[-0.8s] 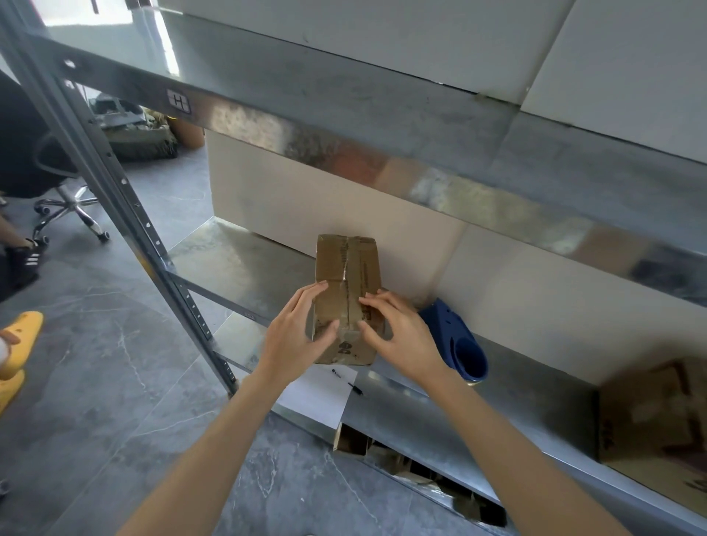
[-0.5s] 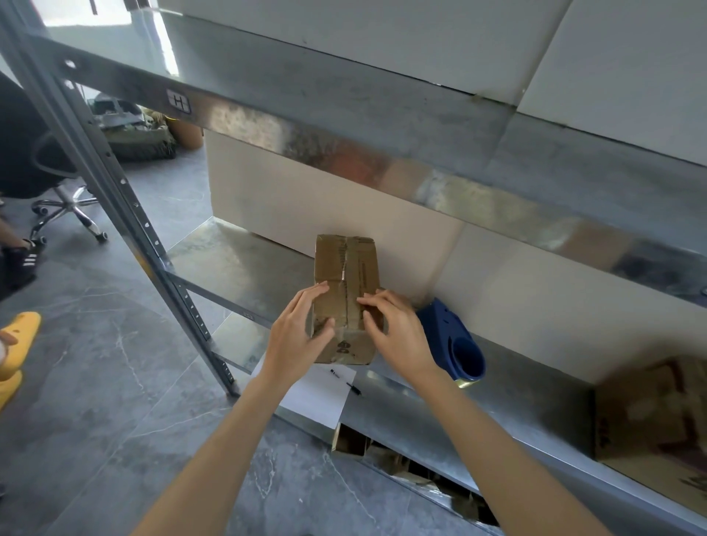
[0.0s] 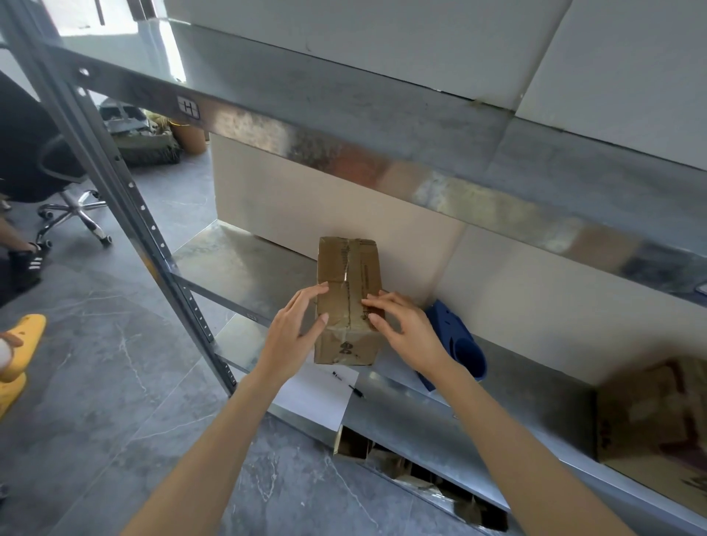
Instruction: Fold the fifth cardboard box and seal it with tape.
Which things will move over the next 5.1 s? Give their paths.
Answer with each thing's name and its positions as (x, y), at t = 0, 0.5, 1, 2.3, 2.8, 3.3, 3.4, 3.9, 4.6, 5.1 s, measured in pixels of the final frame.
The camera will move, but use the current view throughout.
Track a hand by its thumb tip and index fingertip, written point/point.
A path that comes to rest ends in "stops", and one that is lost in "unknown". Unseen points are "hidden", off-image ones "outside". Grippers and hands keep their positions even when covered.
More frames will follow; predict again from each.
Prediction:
small taped cardboard box with white label: (348, 301) (349, 300) (348, 299) (349, 298) (345, 298) (329, 299) (321, 293) (318, 288) (323, 284) (322, 284)
left hand: (324, 315)/(328, 289) (316, 317)/(328, 288) (329, 314)/(329, 290) (337, 331)/(329, 288) (329, 333)/(321, 284) (279, 308)/(277, 291) (281, 295)/(275, 282) (281, 277)/(281, 249) (309, 271)/(300, 243) (307, 271)/(301, 242)
right hand: (373, 315)/(365, 299) (388, 326)/(365, 297) (366, 312)/(365, 290) (365, 334)/(361, 297) (373, 341)/(358, 299) (323, 337)/(322, 305) (309, 330)/(314, 299) (342, 312)/(369, 266) (325, 302)/(370, 263) (324, 305)/(367, 262)

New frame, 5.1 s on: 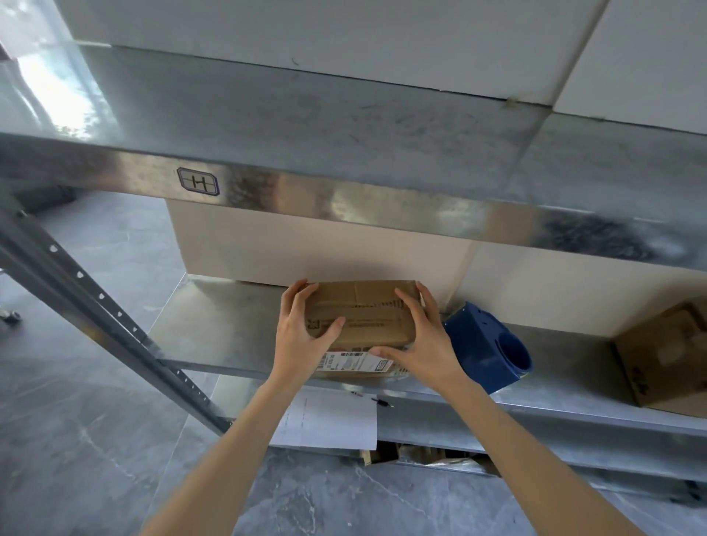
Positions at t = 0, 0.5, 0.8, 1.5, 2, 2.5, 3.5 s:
small taped cardboard box with white label: (360, 326) (357, 325) (369, 312) (623, 323) (686, 333) (665, 337) (589, 341)
blue tape dispenser: (486, 348) (486, 348) (486, 348) (486, 348) (490, 341) (471, 337) (439, 336)
left hand: (342, 318)/(320, 285) (336, 340)/(312, 298) (340, 329)/(317, 281) (540, 331)/(534, 289) (536, 384)/(532, 369) (507, 394)/(514, 383) (472, 377)/(475, 363)
right hand: (371, 349)/(398, 287) (374, 348)/(404, 291) (385, 335)/(422, 274) (643, 355)/(685, 303) outside (695, 372)/outside (613, 365)/(638, 323)

